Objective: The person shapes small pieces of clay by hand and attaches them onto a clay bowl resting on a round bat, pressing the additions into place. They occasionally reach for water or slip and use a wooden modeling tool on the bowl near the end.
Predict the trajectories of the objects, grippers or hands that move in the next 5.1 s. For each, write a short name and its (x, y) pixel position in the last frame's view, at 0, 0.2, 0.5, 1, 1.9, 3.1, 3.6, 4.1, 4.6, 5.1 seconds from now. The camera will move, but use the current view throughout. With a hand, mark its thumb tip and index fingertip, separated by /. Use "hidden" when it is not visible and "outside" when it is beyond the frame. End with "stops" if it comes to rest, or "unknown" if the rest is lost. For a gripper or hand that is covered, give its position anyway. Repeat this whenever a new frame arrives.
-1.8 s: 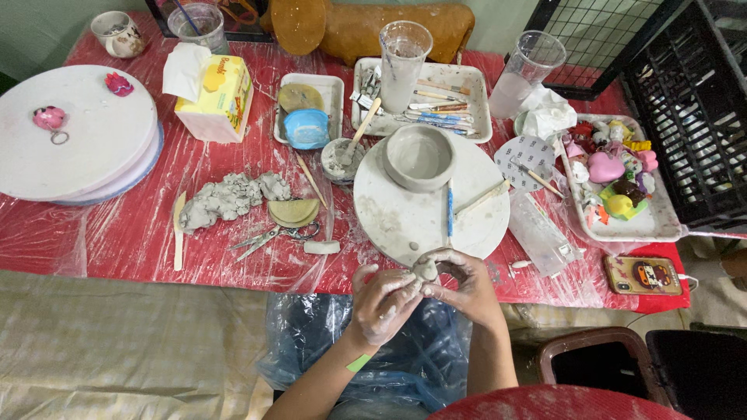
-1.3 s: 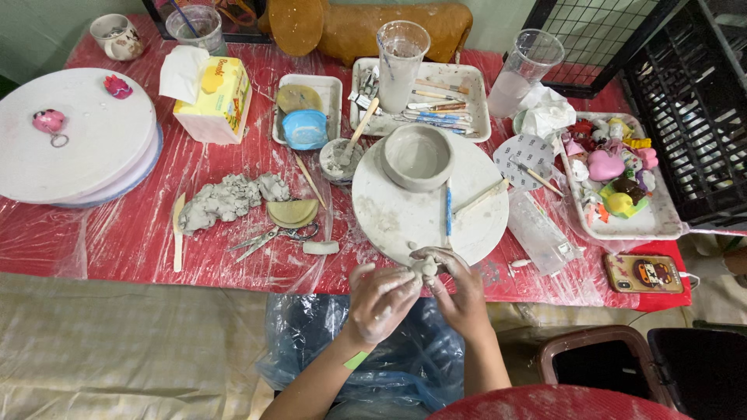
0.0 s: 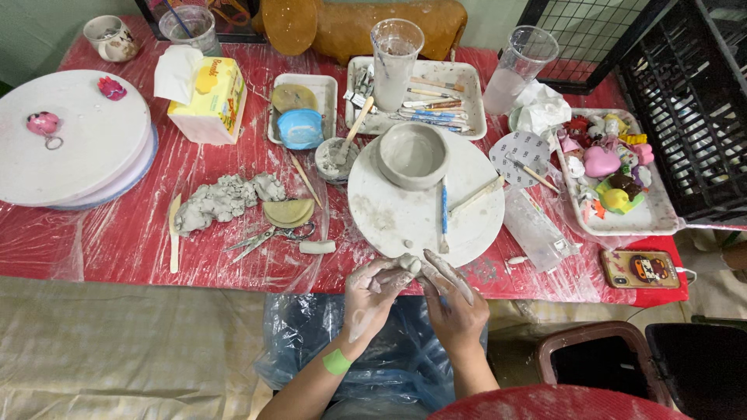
small gray clay figure: (410, 265) (409, 265) (412, 268) (408, 269) (418, 280) (412, 277) (414, 288) (417, 286) stops
left hand: (406, 279)/(404, 261) (407, 279)/(405, 260) (406, 279)/(405, 262) (406, 284)/(406, 267) (401, 285)/(403, 269) (400, 287)/(404, 262) (408, 300)/(406, 273) (400, 292)/(402, 273) stops
right hand: (424, 279)/(429, 266) (426, 276)/(432, 267) (420, 283)/(432, 263) (424, 285)/(434, 277) (430, 293)/(436, 273) (419, 293)/(426, 268) (422, 298)/(424, 277) (417, 305)/(425, 278) (421, 298)/(432, 275) (428, 299)/(434, 278)

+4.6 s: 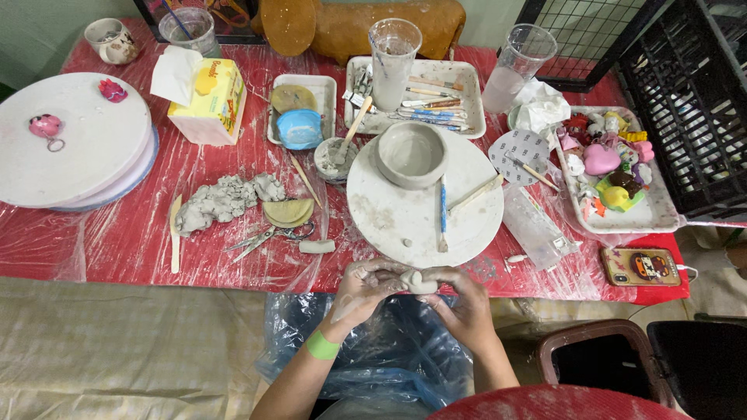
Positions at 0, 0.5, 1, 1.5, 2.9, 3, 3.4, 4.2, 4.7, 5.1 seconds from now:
small gray clay figure: (419, 282) (420, 286) (420, 286) (412, 276) (414, 267) (416, 267) (417, 266) (408, 266) (412, 277) (413, 283)
left hand: (399, 287)/(403, 269) (401, 289)/(402, 270) (413, 298)/(415, 272) (406, 290)/(412, 266) (404, 278)/(403, 257) (405, 278)/(403, 259) (413, 280)/(405, 265) (399, 274)/(398, 254) (395, 278)/(400, 266) (404, 289)/(408, 271)
right hand: (421, 297)/(432, 274) (428, 298)/(434, 277) (431, 289)/(427, 268) (425, 285)/(426, 271) (423, 287)/(426, 262) (425, 286)/(427, 263) (420, 281)/(433, 266) (417, 281)/(427, 263) (419, 290)/(429, 272) (420, 297)/(432, 281)

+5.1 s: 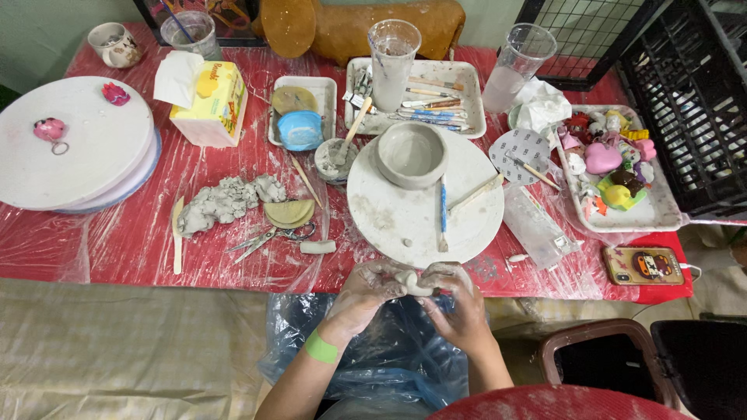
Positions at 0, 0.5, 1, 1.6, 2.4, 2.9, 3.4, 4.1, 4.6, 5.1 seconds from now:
small gray clay figure: (414, 283) (406, 272) (379, 229) (390, 215) (382, 216) (382, 216) (382, 216) (382, 224) (372, 238) (385, 256)
tiny pinch of gray clay: hidden hidden hidden hidden hidden (391, 277) (420, 265) (435, 258) (434, 263) (418, 268)
left hand: (405, 289)/(409, 271) (389, 273)/(403, 256) (385, 248)/(374, 214) (390, 228)/(383, 194) (269, 169)/(268, 161) (391, 285)/(384, 256) (373, 235)/(359, 214) (380, 236)/(375, 217) (359, 247)/(361, 236) (378, 268)/(384, 242)
right hand: (421, 297)/(433, 281) (410, 287)/(432, 275) (409, 260)/(417, 243) (439, 241)/(437, 230) (436, 244)/(433, 233) (398, 290)/(397, 272) (421, 271)/(421, 264) (438, 260)/(434, 255) (437, 262)/(432, 256) (423, 270)/(420, 263)

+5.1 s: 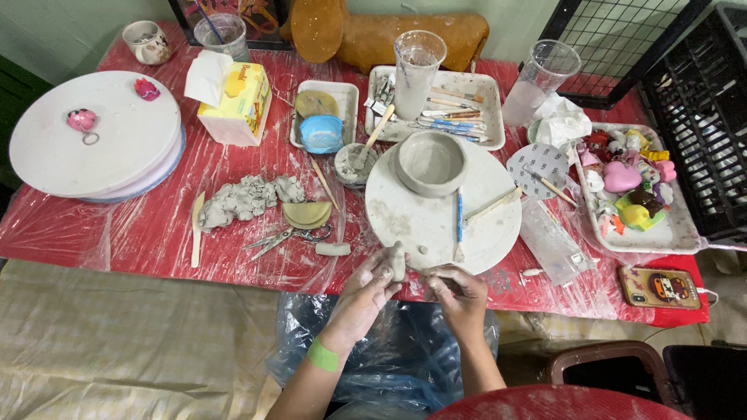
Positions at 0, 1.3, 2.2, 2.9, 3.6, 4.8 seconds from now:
small gray clay figure: (397, 261) (416, 276) (417, 283) (420, 281) (418, 285) (387, 266)
left hand: (388, 273)/(396, 248) (411, 296)/(406, 267) (414, 300)/(409, 271) (409, 297)/(409, 277) (412, 301)/(412, 275) (381, 276)/(382, 259)
right hand: (432, 278)/(430, 271) (430, 290)/(445, 264) (426, 293)/(446, 257) (427, 296)/(451, 258) (429, 298)/(445, 267) (436, 227)/(439, 219)

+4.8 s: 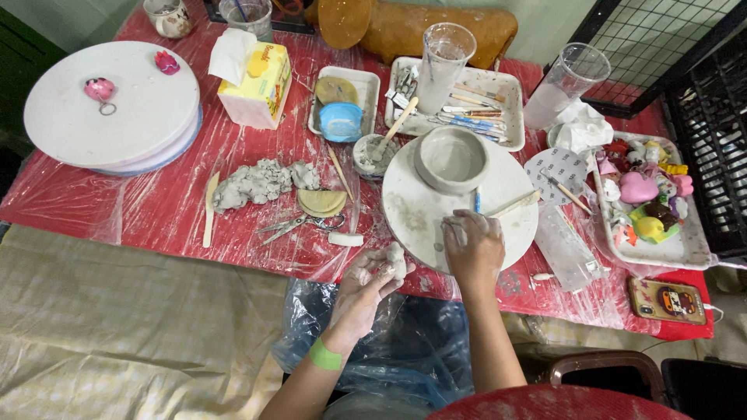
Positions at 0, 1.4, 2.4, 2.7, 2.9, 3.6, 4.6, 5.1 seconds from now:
small gray clay figure: (396, 260) (416, 285) (419, 281) (419, 283) (420, 279) (410, 275) (416, 293) (420, 298)
left hand: (388, 270)/(391, 253) (404, 289)/(414, 273) (410, 290)/(416, 269) (411, 293)/(413, 272) (413, 296)/(412, 272) (411, 290)/(400, 259) (406, 289)/(413, 277) (410, 299)/(410, 285)
right hand: (447, 225)/(451, 217) (427, 287)/(414, 261) (426, 288)/(422, 271) (431, 290)/(428, 270) (420, 297)/(416, 265) (422, 292)/(424, 268) (430, 293)/(433, 265) (432, 298)/(435, 277)

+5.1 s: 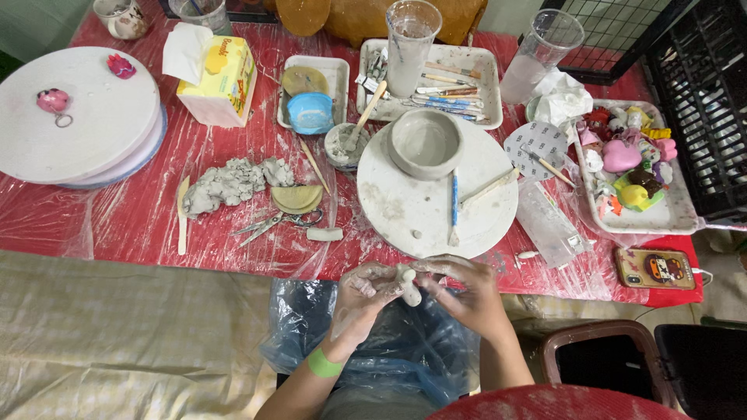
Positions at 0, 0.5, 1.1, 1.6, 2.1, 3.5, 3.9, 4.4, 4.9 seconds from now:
left hand: (399, 288)/(399, 273) (400, 293)/(401, 278) (398, 285)/(405, 274) (398, 287)/(408, 281) (402, 288)/(413, 281) (408, 294)/(401, 272) (406, 291)/(401, 270) (402, 288)/(399, 262) (394, 284)/(408, 266)
right hand: (420, 286)/(421, 264) (425, 284)/(430, 264) (422, 286)/(430, 259) (425, 291)/(427, 272) (421, 295)/(427, 273) (413, 295)/(424, 286) (417, 295)/(426, 284) (409, 298)/(426, 275) (401, 302)/(423, 280)

